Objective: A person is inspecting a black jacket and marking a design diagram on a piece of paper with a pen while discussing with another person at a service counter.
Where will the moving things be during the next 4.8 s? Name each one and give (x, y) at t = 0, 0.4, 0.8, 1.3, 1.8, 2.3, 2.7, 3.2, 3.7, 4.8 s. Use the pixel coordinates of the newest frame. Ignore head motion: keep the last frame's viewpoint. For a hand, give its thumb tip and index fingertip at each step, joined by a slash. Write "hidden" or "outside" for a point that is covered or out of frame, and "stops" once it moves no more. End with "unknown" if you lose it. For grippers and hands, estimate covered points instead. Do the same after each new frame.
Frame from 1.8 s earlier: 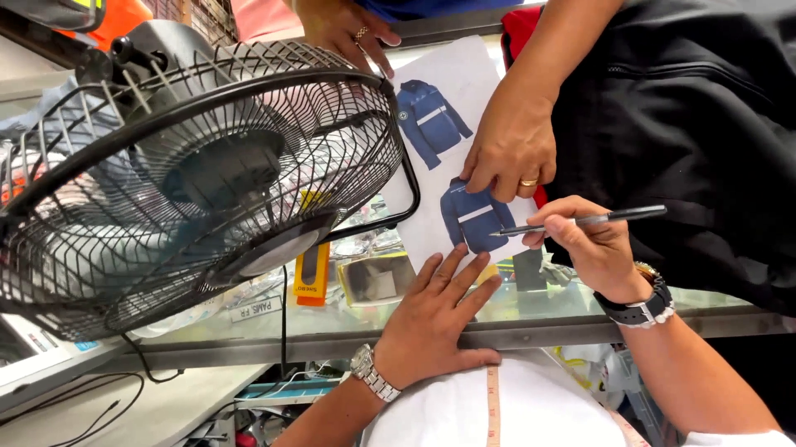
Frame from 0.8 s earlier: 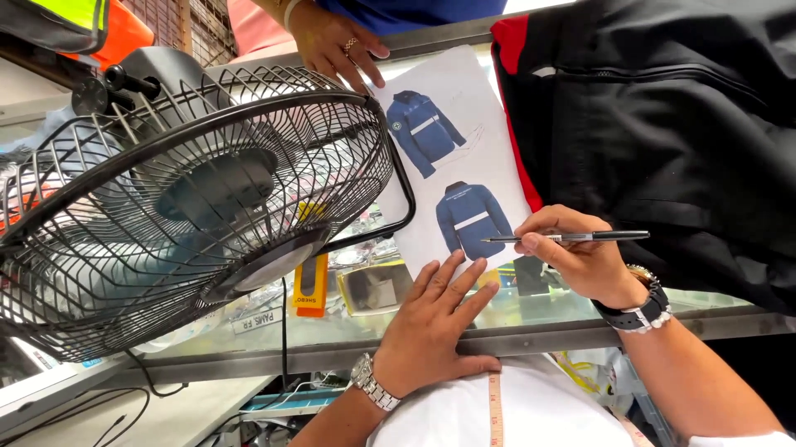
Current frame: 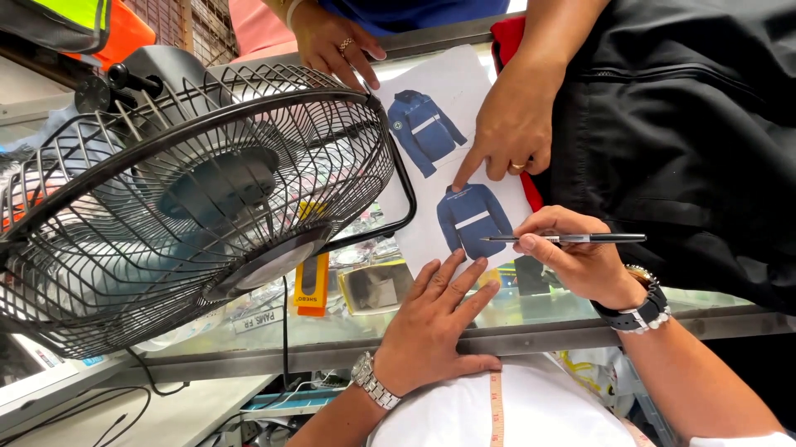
black ballpoint pen: (563, 238) (562, 228) (554, 190) (561, 177) (558, 176) (583, 161) (584, 152) (572, 162) (539, 194) (541, 195)
left hand: (505, 365)/(497, 283) (505, 366)/(495, 285) (504, 366)/(495, 285) (504, 365)/(496, 282) (528, 341)/(518, 259) (541, 324)/(550, 240) (543, 317)/(551, 239) (545, 314)/(554, 235) (541, 315)/(545, 241) (547, 314)/(549, 239)
right hand: (523, 239)/(517, 235) (517, 228)/(512, 219) (508, 184)/(502, 183) (513, 184)/(509, 179) (518, 174)/(509, 169) (538, 164)/(531, 160) (540, 162)/(532, 168) (529, 175)/(520, 168) (502, 192)/(492, 182) (503, 198)/(493, 188)

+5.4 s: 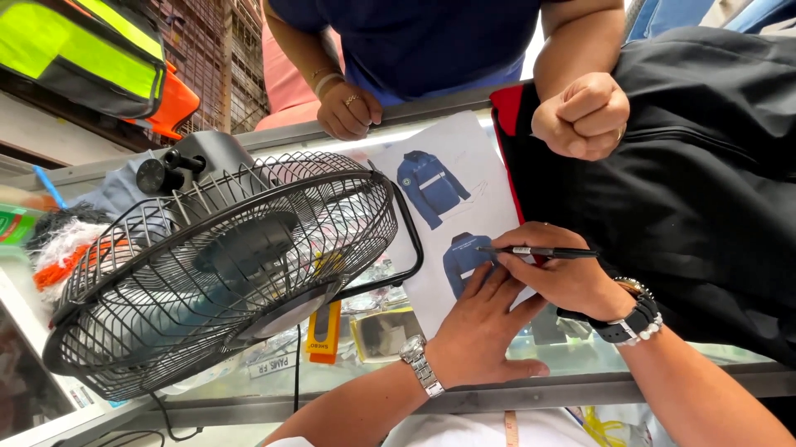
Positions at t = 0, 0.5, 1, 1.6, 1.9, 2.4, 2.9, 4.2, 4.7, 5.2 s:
black ballpoint pen: (539, 251) (540, 251) (543, 248) (548, 246) (537, 248) (556, 234) (539, 239) (546, 230) stops
right hand: (503, 254)/(491, 247) (505, 252)/(493, 244) (510, 250)/(499, 245) (513, 239)/(508, 236) (505, 247)/(499, 242) (520, 226)/(515, 220) (511, 232)/(502, 229) (519, 225)/(509, 220) stops

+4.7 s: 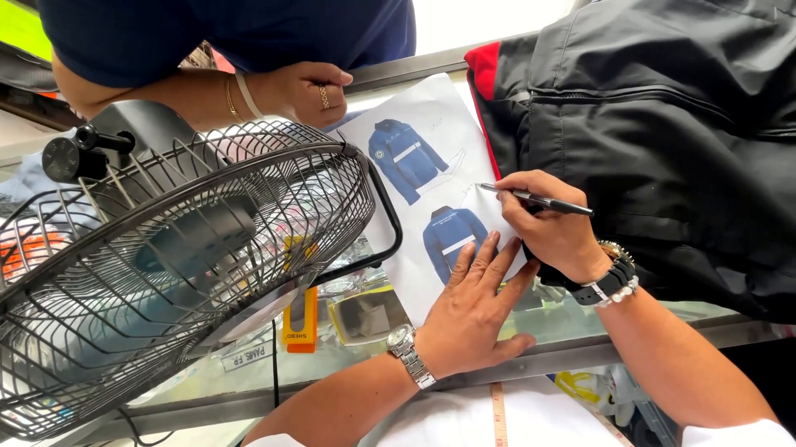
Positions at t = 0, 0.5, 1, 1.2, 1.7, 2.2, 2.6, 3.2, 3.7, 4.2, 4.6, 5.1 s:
black ballpoint pen: (535, 199) (535, 194) (541, 192) (541, 191) (522, 169) (549, 176) (552, 180) stops
left hand: (531, 340)/(536, 263) (531, 341)/(536, 263) (531, 340)/(537, 265) (531, 340)/(536, 264) (533, 341)/(538, 264) (533, 343)/(532, 259) (526, 354)/(525, 272) (531, 355)/(522, 259) stops
right hand: (508, 192)/(497, 187) (508, 189)/(499, 185) (514, 185)/(505, 181) (512, 183)/(506, 179) (504, 162)/(490, 150) (515, 175)/(508, 163) (514, 180)/(511, 176) (511, 181)/(506, 180) (509, 181)/(505, 180) (510, 182)/(504, 183) (510, 183)/(505, 182) (515, 179)/(510, 180)

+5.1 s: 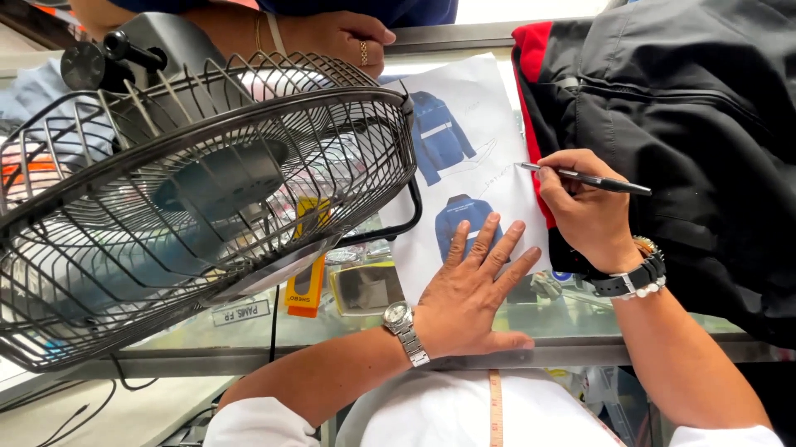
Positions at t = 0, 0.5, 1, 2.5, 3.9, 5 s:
black ballpoint pen: (583, 178) (598, 152) (515, 86) (506, 107) (545, 211) (567, 233)
left hand: (534, 346)/(537, 250) (535, 344)/(539, 249) (539, 346)/(555, 249) (541, 342)/(554, 248) (541, 340)/(547, 250) (551, 349)/(544, 274)
right hand: (546, 168)/(541, 168) (553, 149)/(548, 143) (480, 85)/(476, 85) (479, 103)/(476, 101) (503, 207)/(491, 205) (519, 229)/(512, 227)

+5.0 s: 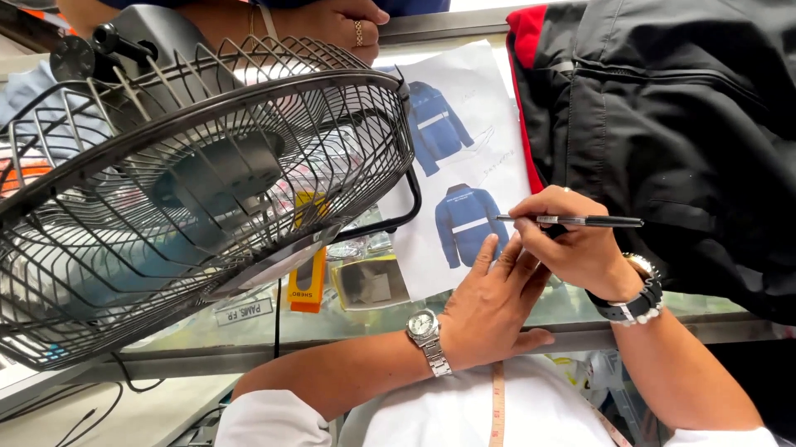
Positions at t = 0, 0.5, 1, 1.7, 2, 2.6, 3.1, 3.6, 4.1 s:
black ballpoint pen: (568, 220) (590, 208) (580, 223) (563, 233) stops
right hand: (520, 217)/(513, 215) (541, 200)/(532, 200) (534, 214)/(529, 212) (522, 223)/(516, 221) (522, 222)/(518, 220) (527, 227)/(519, 224) (525, 227)/(518, 225) (521, 223)/(517, 221) (519, 224)/(516, 222)

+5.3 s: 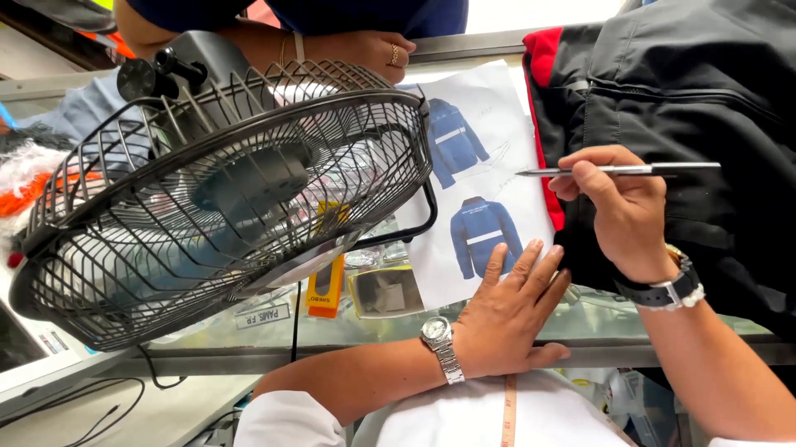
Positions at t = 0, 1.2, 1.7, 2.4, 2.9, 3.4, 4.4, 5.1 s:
black ballpoint pen: (618, 170) (569, 150) (556, 184) (553, 186) (557, 184) (574, 169) (582, 160) (608, 145)
left hand: (569, 351)/(567, 273) (573, 353)/(568, 266) (573, 351)/(571, 260) (573, 350)/(568, 262) (573, 351)/(569, 260) (574, 350)/(571, 260) (579, 349)/(572, 261) (586, 351)/(575, 266)
right hand: (578, 162)/(565, 165) (527, 160)/(521, 163) (524, 195)/(521, 210) (523, 193)/(516, 201) (525, 191)/(519, 198) (540, 172)/(529, 179) (553, 160)/(539, 176) (602, 132)/(569, 149)

